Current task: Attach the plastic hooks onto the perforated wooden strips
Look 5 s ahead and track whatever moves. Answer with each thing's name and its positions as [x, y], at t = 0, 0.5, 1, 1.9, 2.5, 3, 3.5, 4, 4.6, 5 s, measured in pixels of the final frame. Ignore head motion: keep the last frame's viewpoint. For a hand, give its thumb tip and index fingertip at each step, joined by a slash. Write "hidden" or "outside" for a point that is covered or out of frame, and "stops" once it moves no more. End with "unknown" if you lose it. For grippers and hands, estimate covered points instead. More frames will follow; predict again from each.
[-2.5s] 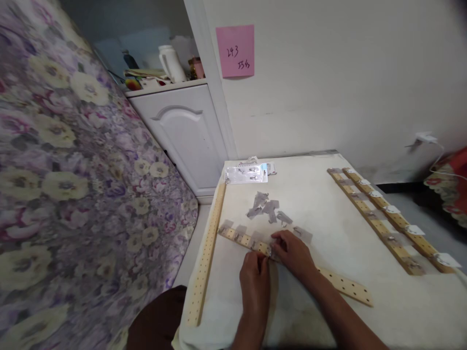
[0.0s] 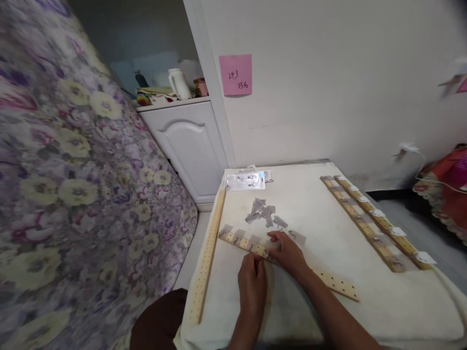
clear plastic adhesive hook: [297, 236] [296, 235] [294, 235] [288, 258] stops
left hand: [260, 261]/[263, 263] [259, 261]/[262, 266] [261, 259]/[262, 265] [281, 274]/[282, 268] [285, 265]/[288, 266] [286, 267]/[288, 264] [284, 269]/[285, 268] stops
right hand: [272, 250]/[269, 234] [303, 238]/[298, 237] [303, 238]/[302, 235] [288, 249]/[287, 251] [287, 246]/[284, 246] [288, 248]/[285, 244] [287, 244]/[285, 246] [289, 246]/[287, 245] stops

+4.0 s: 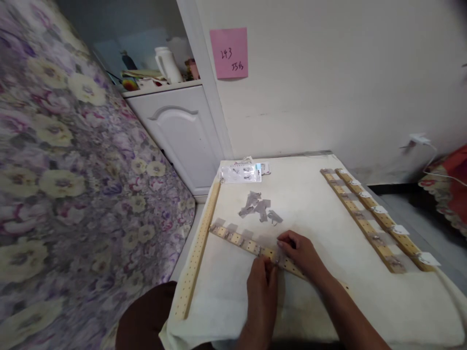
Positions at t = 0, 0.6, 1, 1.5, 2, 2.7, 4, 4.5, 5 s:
right hand: [281, 244]/[279, 243] [284, 245]/[280, 245] [282, 246]/[280, 245] [282, 248]/[280, 245] [280, 254]/[280, 245] stops

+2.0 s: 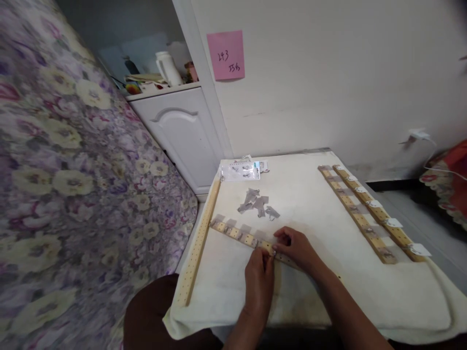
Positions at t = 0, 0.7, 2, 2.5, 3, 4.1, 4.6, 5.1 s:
clear plastic adhesive hook: [278, 250] [277, 250] [278, 247] [277, 248] [276, 248] [276, 239] stops
right hand: [276, 247]/[276, 238] [276, 248]/[276, 239] [277, 248]/[277, 238] [277, 247]/[277, 238] [277, 248]/[276, 239] [303, 269]/[301, 262] [299, 264]/[302, 260] [298, 265]/[299, 258]

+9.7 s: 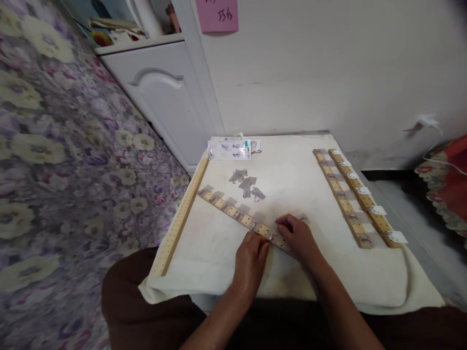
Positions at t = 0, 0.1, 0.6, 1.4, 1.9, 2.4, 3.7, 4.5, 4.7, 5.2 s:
clear plastic adhesive hook: [304, 220] [304, 220] [304, 220] [304, 220] [304, 220] [304, 220] [297, 220] [298, 224] [288, 234] [283, 240]
left hand: [266, 244]/[270, 245] [267, 244]/[270, 246] [267, 245]/[271, 247] [266, 244]/[270, 247] [267, 244]/[269, 247] [267, 244]/[269, 247] [264, 245]/[267, 252] [286, 248]/[283, 236] [289, 243]/[285, 233] [291, 248]/[285, 242]
right hand: [282, 227]/[277, 224] [281, 227]/[277, 224] [279, 230]/[277, 224] [276, 235]/[277, 224] [277, 234]/[277, 224] [276, 235]/[276, 226] [310, 220]/[303, 215] [310, 226]/[303, 224] [299, 236]/[290, 234] [296, 243]/[284, 234]

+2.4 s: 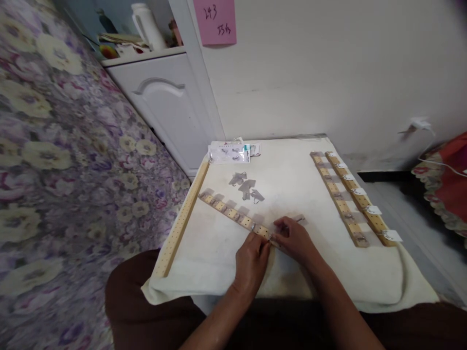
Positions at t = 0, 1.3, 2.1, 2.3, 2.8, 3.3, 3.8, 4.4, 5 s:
clear plastic adhesive hook: [300, 219] [295, 221] [295, 224] [285, 233] [280, 238] [288, 245] [296, 248] stops
left hand: [266, 244]/[269, 248] [264, 245]/[266, 252] [283, 247]/[281, 235] [286, 241]/[283, 232] [288, 246]/[282, 241] [285, 253]/[280, 244] [288, 261]/[288, 263] [287, 257]/[288, 261] [288, 255]/[290, 259]
right hand: [275, 236]/[275, 226] [307, 221]/[301, 216] [306, 225]/[300, 223] [295, 234]/[287, 233] [292, 241]/[282, 233] [297, 241]/[294, 241] [297, 237]/[292, 237] [296, 233]/[292, 233] [299, 238]/[294, 232]

